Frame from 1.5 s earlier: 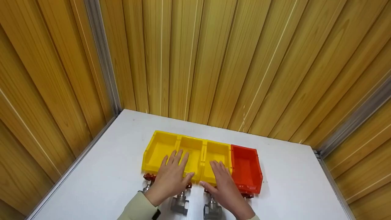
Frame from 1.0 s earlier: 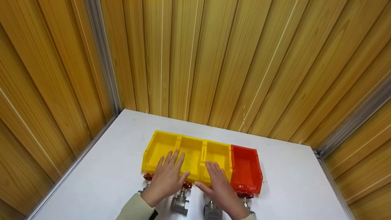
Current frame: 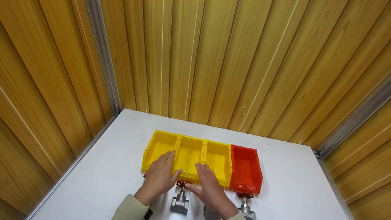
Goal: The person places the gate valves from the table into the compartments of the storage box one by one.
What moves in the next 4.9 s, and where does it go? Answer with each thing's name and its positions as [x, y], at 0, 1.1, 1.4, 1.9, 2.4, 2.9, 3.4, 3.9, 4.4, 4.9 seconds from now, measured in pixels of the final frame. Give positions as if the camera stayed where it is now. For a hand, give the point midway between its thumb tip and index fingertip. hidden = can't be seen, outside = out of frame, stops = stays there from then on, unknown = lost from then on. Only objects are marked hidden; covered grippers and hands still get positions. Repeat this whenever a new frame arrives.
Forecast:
left hand: [181, 163] [173, 162] [170, 162] [166, 161] [162, 160] [157, 158] [152, 158] [152, 157] [150, 156] [147, 156]
right hand: [193, 176] [183, 179] [182, 180] [176, 182] [173, 184] [168, 186] [163, 187] [160, 190] [155, 191] [153, 191]

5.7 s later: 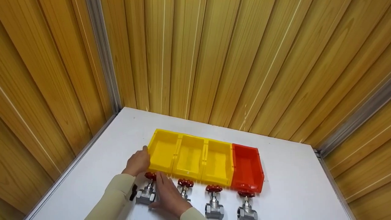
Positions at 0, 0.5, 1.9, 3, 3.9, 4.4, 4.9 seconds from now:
steel gate valve with red handwheel: [148, 189] [148, 189] [147, 189] [147, 188] [151, 180] [153, 177] [156, 173]
right hand: [155, 190] [154, 190] [151, 188] [152, 190] [156, 182] [158, 179] [161, 174]

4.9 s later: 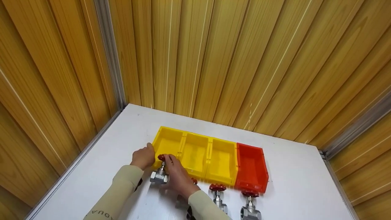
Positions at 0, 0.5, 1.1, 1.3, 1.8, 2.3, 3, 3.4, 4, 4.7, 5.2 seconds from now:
steel gate valve with red handwheel: [161, 170] [161, 167] [162, 165] [161, 164] [163, 161] [164, 158] [164, 154] [165, 152] stops
right hand: [165, 171] [165, 168] [166, 167] [165, 166] [166, 162] [168, 159] [170, 153] [169, 153] [170, 150] stops

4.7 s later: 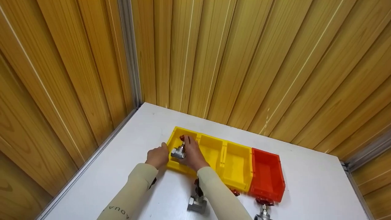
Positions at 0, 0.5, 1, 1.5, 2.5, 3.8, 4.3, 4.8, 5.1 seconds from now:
right hand: [184, 149] [183, 150] [182, 150] [184, 151] [182, 151] [186, 148] [189, 151] [192, 154] [195, 156]

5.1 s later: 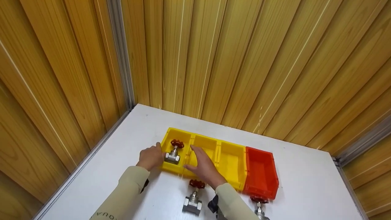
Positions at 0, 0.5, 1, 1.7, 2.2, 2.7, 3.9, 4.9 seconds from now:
left hand: [165, 152] [169, 146] [178, 150] [189, 153] [192, 157] [191, 157] [191, 159] [190, 162]
right hand: [189, 157] [194, 160] [197, 163] [200, 168] [201, 172] [201, 179] [197, 194] [199, 199]

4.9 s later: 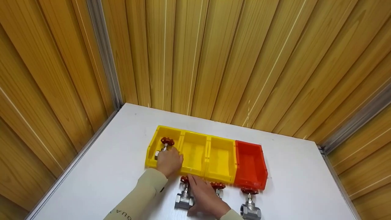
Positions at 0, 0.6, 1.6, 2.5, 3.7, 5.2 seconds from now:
steel gate valve with red handwheel: [185, 194] [185, 194] [185, 193] [185, 192] [190, 179] [192, 167]
right hand: [191, 195] [190, 194] [190, 194] [190, 193] [195, 179] [197, 168]

